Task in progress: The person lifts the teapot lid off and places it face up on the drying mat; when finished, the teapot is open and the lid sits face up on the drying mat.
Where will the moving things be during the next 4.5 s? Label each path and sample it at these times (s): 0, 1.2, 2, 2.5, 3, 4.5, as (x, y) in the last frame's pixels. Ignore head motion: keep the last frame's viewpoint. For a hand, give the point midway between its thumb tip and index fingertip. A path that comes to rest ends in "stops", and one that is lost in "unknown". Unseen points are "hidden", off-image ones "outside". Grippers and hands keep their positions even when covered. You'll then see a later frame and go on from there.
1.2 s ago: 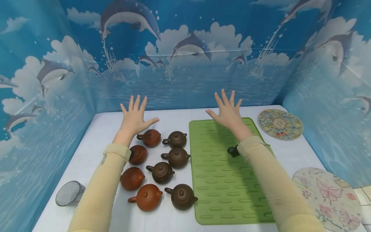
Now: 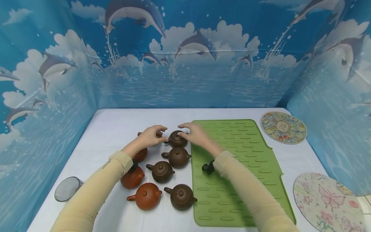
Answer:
small dark brown teapot lid: (177, 137) (179, 134) (202, 123) (207, 126) stops
left hand: (173, 133) (177, 138) (177, 138) (176, 137) (177, 137) (174, 150)
right hand: (183, 130) (183, 132) (210, 121) (217, 123) (216, 124) (189, 143)

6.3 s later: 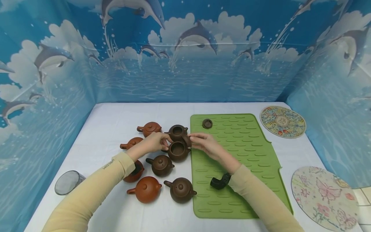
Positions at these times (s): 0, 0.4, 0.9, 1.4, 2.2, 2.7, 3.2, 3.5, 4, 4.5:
dark brown teapot lid: (187, 140) (198, 137) (210, 132) (210, 137) stops
left hand: (176, 146) (175, 146) (175, 146) (175, 146) (175, 144) (161, 150) (157, 160) stops
right hand: (195, 137) (206, 135) (220, 129) (220, 133) (220, 132) (214, 129) (179, 148) (168, 156) (165, 160) (165, 160)

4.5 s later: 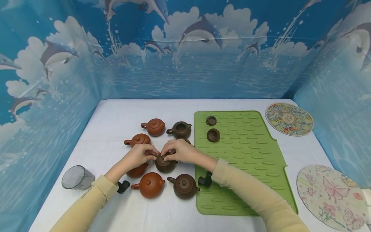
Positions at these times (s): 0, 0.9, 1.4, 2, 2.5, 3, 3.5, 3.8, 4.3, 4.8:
dark brown teapot lid: (164, 159) (204, 147) (215, 150) stops
left hand: (163, 157) (163, 158) (164, 158) (163, 158) (164, 153) (178, 171) (183, 179) stops
right hand: (169, 157) (211, 144) (223, 145) (223, 146) (224, 145) (217, 149) (192, 178) (188, 184) (188, 185) (193, 180)

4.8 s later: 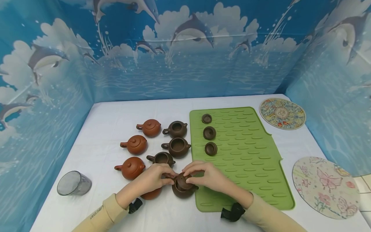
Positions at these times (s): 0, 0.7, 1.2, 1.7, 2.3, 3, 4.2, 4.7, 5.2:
dark brown teapot lid: (184, 181) (204, 169) (212, 164) (212, 172) stops
red clay teapot lid: (148, 184) (148, 184) (148, 184) (148, 184) (148, 184) (148, 184) (148, 184) (147, 184) (153, 173)
left hand: (182, 180) (182, 180) (182, 180) (181, 180) (182, 180) (159, 175) (143, 186) stops
right hand: (190, 179) (211, 165) (219, 160) (217, 167) (218, 165) (204, 158) (147, 184) (149, 184) (159, 167)

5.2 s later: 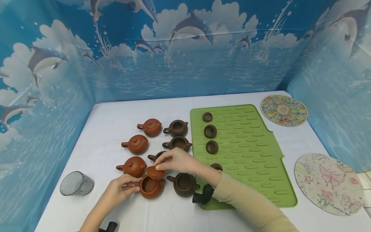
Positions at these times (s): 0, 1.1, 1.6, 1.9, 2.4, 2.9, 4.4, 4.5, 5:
red clay teapot lid: (155, 172) (225, 113) (223, 117) stops
left hand: (146, 186) (146, 186) (146, 186) (146, 186) (146, 184) (128, 166) stops
right hand: (161, 167) (234, 107) (231, 110) (232, 111) (234, 109) (197, 119) (135, 165) (135, 165) (134, 160)

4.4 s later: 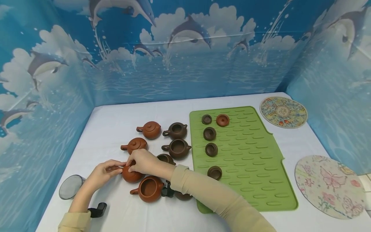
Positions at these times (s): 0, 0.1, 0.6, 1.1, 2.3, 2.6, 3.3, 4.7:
red clay teapot lid: (130, 169) (131, 169) (128, 167) (131, 156) (212, 129) (227, 130) (229, 135) (230, 137)
left hand: (130, 167) (130, 168) (129, 169) (130, 168) (131, 167) (130, 168) (130, 167) (130, 140)
right hand: (134, 168) (134, 168) (132, 163) (139, 151) (220, 124) (237, 126) (236, 130) (169, 128)

